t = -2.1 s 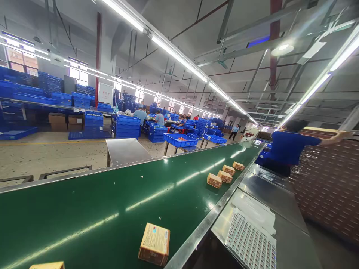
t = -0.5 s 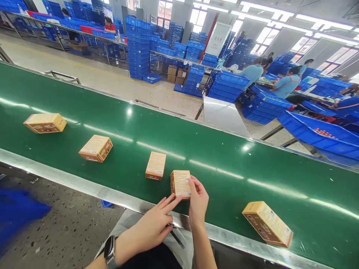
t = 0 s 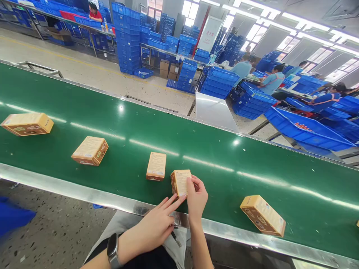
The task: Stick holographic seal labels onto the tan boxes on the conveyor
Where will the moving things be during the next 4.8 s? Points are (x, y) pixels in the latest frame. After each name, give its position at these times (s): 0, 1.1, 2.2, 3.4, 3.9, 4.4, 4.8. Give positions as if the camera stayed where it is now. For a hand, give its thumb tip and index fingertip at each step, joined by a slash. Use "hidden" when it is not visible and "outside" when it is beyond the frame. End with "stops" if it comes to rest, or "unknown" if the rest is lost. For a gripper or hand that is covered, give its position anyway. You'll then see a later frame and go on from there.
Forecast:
tan box: (181, 183) (266, 208) stops
tan box: (156, 166) (156, 166) (199, 175) (244, 191) stops
tan box: (90, 151) (90, 151) (90, 151) (90, 151) (90, 151) (178, 173) (183, 175)
narrow label strip: (173, 233) (167, 201) (194, 221) (178, 195) (174, 196) (181, 214) (182, 216)
left hand: (169, 225)/(171, 236) (170, 201)/(159, 213) (189, 204)/(186, 210) (182, 197)/(172, 206) (179, 200)/(169, 206) (173, 207)/(168, 212) (178, 210)/(173, 216)
right hand: (189, 178)/(188, 181) (172, 202)/(169, 204) (205, 170)/(202, 171) (183, 192)/(179, 192) (179, 195)/(175, 198) (189, 168)/(185, 167) (191, 170)/(188, 172)

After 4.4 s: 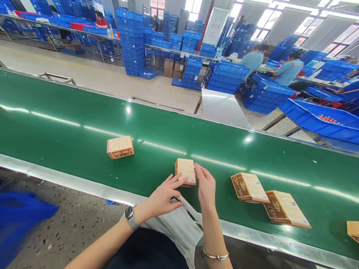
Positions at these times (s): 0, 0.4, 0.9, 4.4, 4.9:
tan box: (186, 172) (191, 173) (196, 174) outside outside
left hand: (182, 205)/(177, 210) (187, 209)/(182, 214) (191, 209)/(187, 214) unknown
right hand: (196, 166)/(193, 166) (199, 169)/(196, 171) (204, 167)/(209, 171) outside unknown

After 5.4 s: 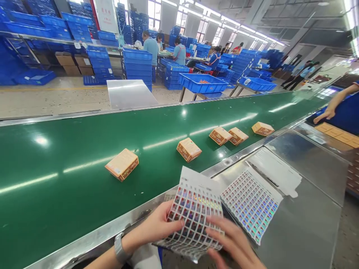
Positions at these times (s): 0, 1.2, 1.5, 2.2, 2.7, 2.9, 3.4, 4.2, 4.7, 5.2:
tan box: (122, 164) (122, 164) (122, 164) (122, 164) (141, 184) (147, 185) (155, 177) (171, 172) (177, 171) (177, 171)
holographic label sheet: (194, 217) (166, 244) (158, 232) (152, 212) (162, 230) (160, 224) (168, 226) (175, 227) (158, 215) (98, 268)
left hand: (190, 225)/(194, 214) (163, 212)/(165, 215) (154, 203)/(159, 208) (146, 198)/(149, 206) (150, 233)/(154, 239) (150, 230)/(155, 236) (167, 214)/(174, 215) (182, 203)/(183, 210) (146, 207)/(151, 207) (87, 232)/(93, 244)
right hand: (206, 249)/(199, 231) (168, 208)/(166, 218) (160, 197)/(157, 201) (169, 159)/(170, 153) (149, 185)/(146, 162) (158, 167)/(157, 168) (164, 169)/(171, 177) (176, 163)/(184, 163) (153, 200)/(153, 192) (94, 231)/(99, 233)

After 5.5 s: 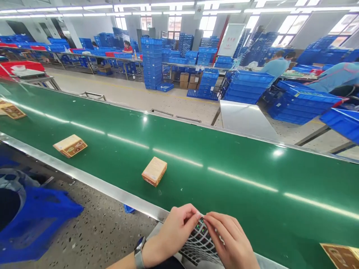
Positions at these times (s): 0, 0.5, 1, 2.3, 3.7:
tan box: (154, 171) (154, 171) (172, 181) (196, 189) (196, 189)
tan box: (71, 146) (71, 146) (71, 146) (71, 146) (123, 166)
holographic label sheet: (199, 243) (160, 217) (176, 222) (188, 229) (132, 214)
left hand: (202, 215)/(199, 227) (158, 189)/(155, 198) (170, 207)/(171, 213) (180, 199)/(182, 205) (131, 181)/(130, 188)
right hand: (209, 223)/(202, 219) (184, 175)/(185, 166) (179, 170)/(179, 173) (189, 207)/(188, 205) (194, 183)/(193, 181)

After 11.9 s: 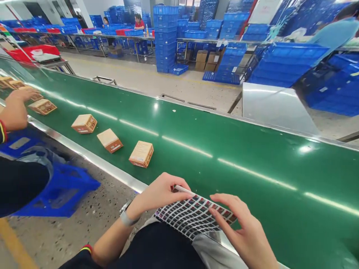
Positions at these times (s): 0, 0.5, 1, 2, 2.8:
tan box: (141, 154) (141, 154) (141, 154) (179, 169) (192, 176)
holographic label sheet: (194, 214) (195, 222) (192, 219) (177, 218) (194, 229)
left hand: (191, 196)/(189, 200) (194, 203)/(195, 207) (193, 200)/(193, 208) (172, 205)/(173, 213) (188, 219)/(189, 226)
right hand: (211, 208)/(209, 203) (205, 208)/(197, 198) (207, 205)/(201, 206) (189, 160)/(188, 161) (199, 169)/(200, 173)

